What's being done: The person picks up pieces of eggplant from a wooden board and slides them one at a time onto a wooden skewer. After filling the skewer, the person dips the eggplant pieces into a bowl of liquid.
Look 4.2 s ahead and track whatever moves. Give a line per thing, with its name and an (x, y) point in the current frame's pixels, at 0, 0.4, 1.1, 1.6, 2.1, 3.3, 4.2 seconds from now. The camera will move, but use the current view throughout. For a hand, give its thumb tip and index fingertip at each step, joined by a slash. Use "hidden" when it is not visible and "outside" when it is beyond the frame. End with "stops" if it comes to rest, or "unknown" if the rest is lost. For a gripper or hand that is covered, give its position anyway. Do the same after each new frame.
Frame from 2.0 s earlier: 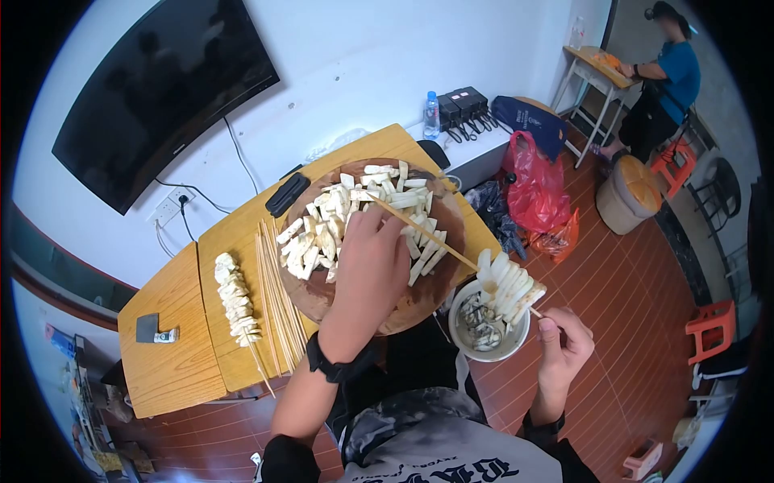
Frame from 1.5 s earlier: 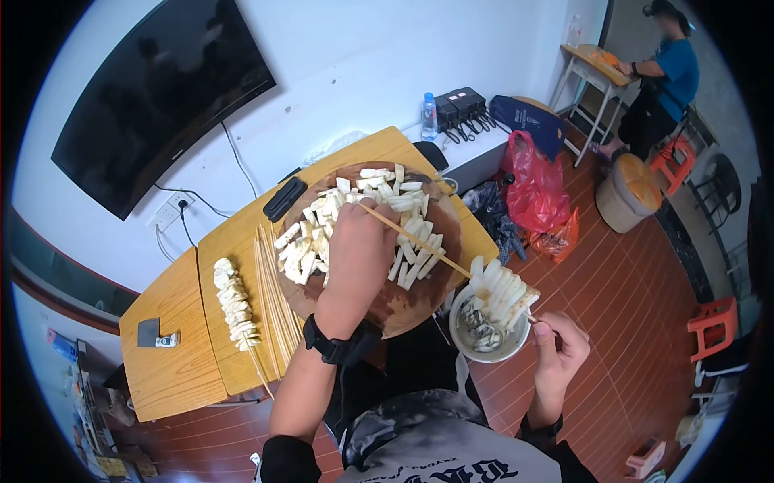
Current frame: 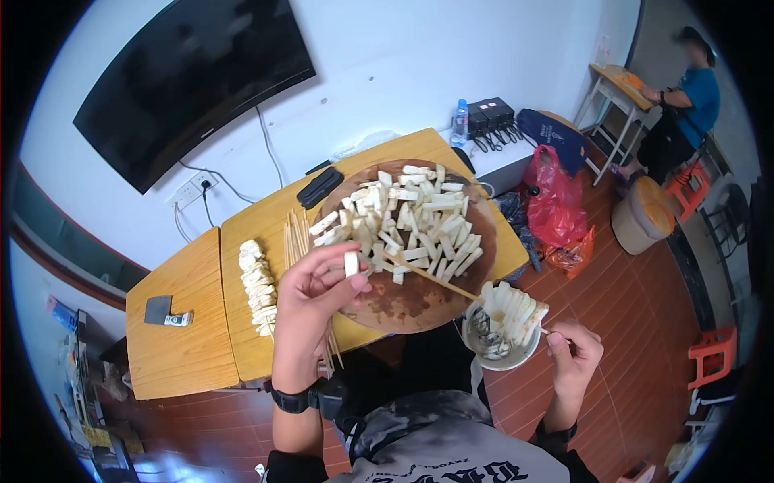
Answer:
wooden skewer with eggplant pieces: (493, 307) (456, 332) (454, 343) (433, 354) (429, 353) (421, 350) (442, 358)
short peeled eggplant piece: (352, 263) (313, 304) (323, 325) (395, 348) (404, 351) (399, 343) (365, 345)
left hand: (363, 283)/(354, 245) (306, 309)/(313, 287) (320, 332)/(319, 314) (390, 359)/(390, 342) (396, 358)/(402, 343) (392, 357)/(398, 336) (369, 365)/(367, 333)
right hand: (548, 334)/(549, 333) (517, 345)/(521, 344) (516, 352)/(520, 352) (502, 358)/(505, 356) (503, 364)/(504, 353) (497, 366)/(496, 350) (509, 358)/(512, 352)

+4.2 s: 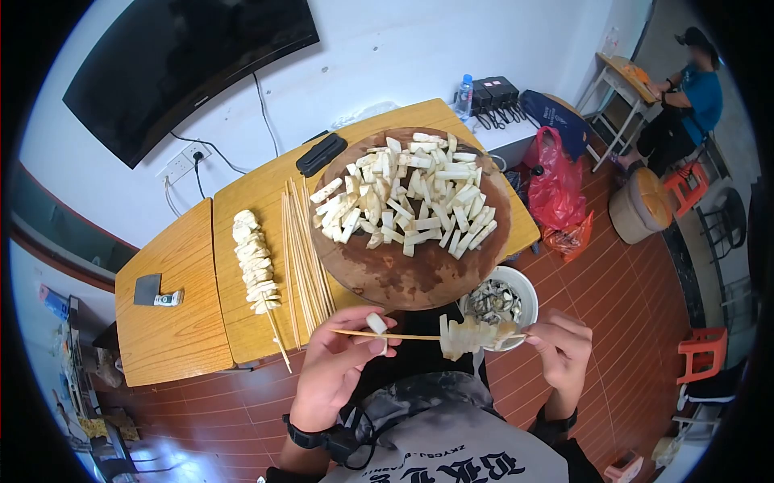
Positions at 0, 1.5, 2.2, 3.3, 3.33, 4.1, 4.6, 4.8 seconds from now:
wooden skewer with eggplant pieces: (457, 337) (549, 289) (571, 259) (561, 263) stops
left hand: (381, 346)/(378, 310) (502, 355)/(510, 351) (410, 231)/(409, 218) (482, 237)/(486, 223) (479, 237)/(484, 223) (421, 218)/(424, 201) (449, 247)/(450, 238) (466, 224)/(461, 216)
right hand: (528, 337)/(530, 331) (592, 315)/(589, 316) (607, 303)/(601, 302) (599, 300)/(595, 298) stops

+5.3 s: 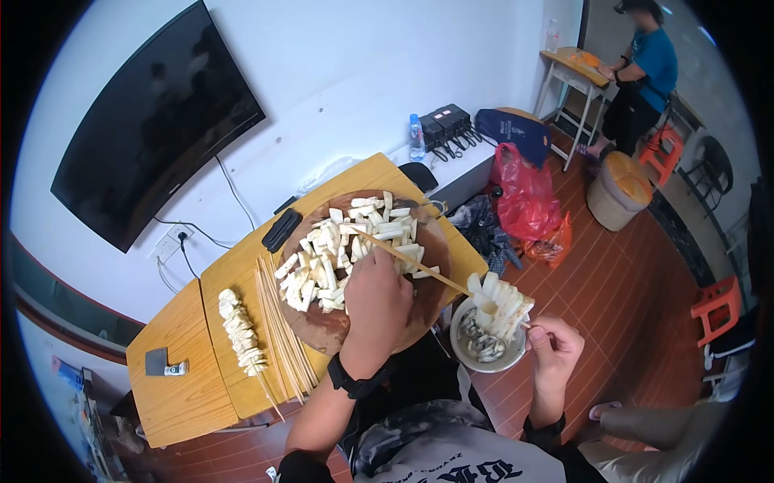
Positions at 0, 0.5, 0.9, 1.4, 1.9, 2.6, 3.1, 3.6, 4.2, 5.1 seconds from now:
small peeled eggplant piece: hidden (386, 302) (397, 315) hidden hidden hidden hidden hidden hidden (382, 325)
long peeled eggplant strip: hidden hidden hidden hidden (366, 298) (379, 294) stops
left hand: (399, 278)/(388, 267) (383, 314)/(380, 302) (394, 325)/(393, 313) (396, 316)/(395, 304) (372, 303)/(364, 294) (379, 300)/(372, 290) (384, 311)/(377, 300) (392, 316)/(383, 308) (378, 318)/(372, 309) (380, 326)/(371, 317)

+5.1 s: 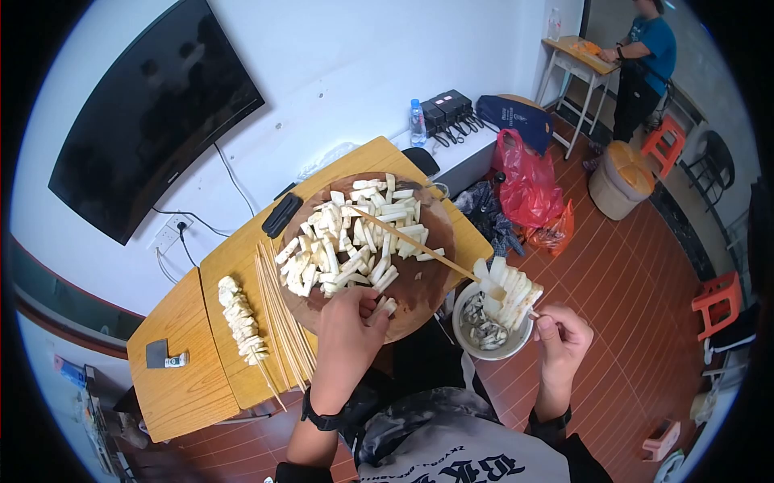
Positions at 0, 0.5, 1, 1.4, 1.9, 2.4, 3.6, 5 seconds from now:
wooden skewer with eggplant pieces: (491, 287) (491, 288) (463, 321) (432, 339) (429, 336) (427, 339) (452, 311) (424, 334)
small peeled eggplant piece: (386, 309) (387, 311) (327, 306) (286, 319) (286, 319) (358, 354) hidden hidden
thick peeled eggplant piece: hidden hidden hidden hidden hidden hidden (323, 283) (293, 319)
left hand: (384, 310)/(375, 301) (387, 320)/(382, 308) (327, 319)/(321, 300) (291, 334)/(278, 312) (290, 333)/(274, 313) (287, 329)/(280, 314) (329, 290)/(317, 281) (291, 330)/(288, 316)
right hand: (540, 318)/(536, 317) (540, 317)/(536, 316) (526, 329)/(526, 330) (498, 339)/(498, 339) (495, 337)/(497, 338) (493, 339)/(494, 340) (508, 331)/(511, 330) (487, 338)/(490, 339)

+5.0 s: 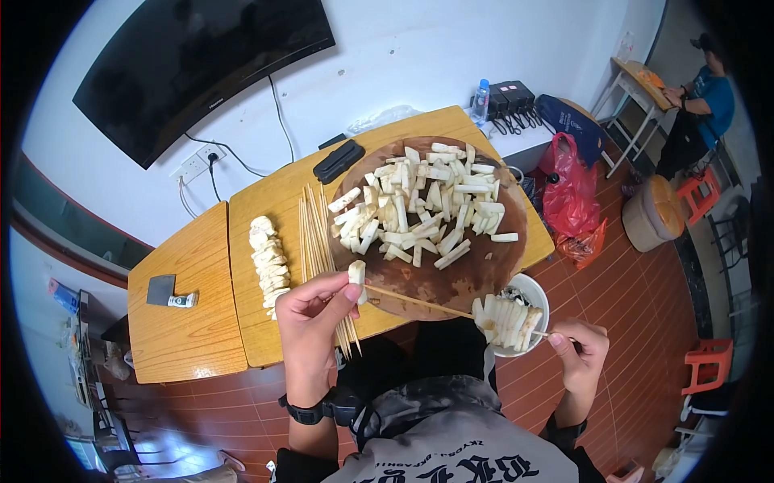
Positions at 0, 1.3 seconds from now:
thick peeled eggplant piece: (357, 279) (369, 298)
left hand: (351, 292)/(351, 275) (365, 311)/(362, 291)

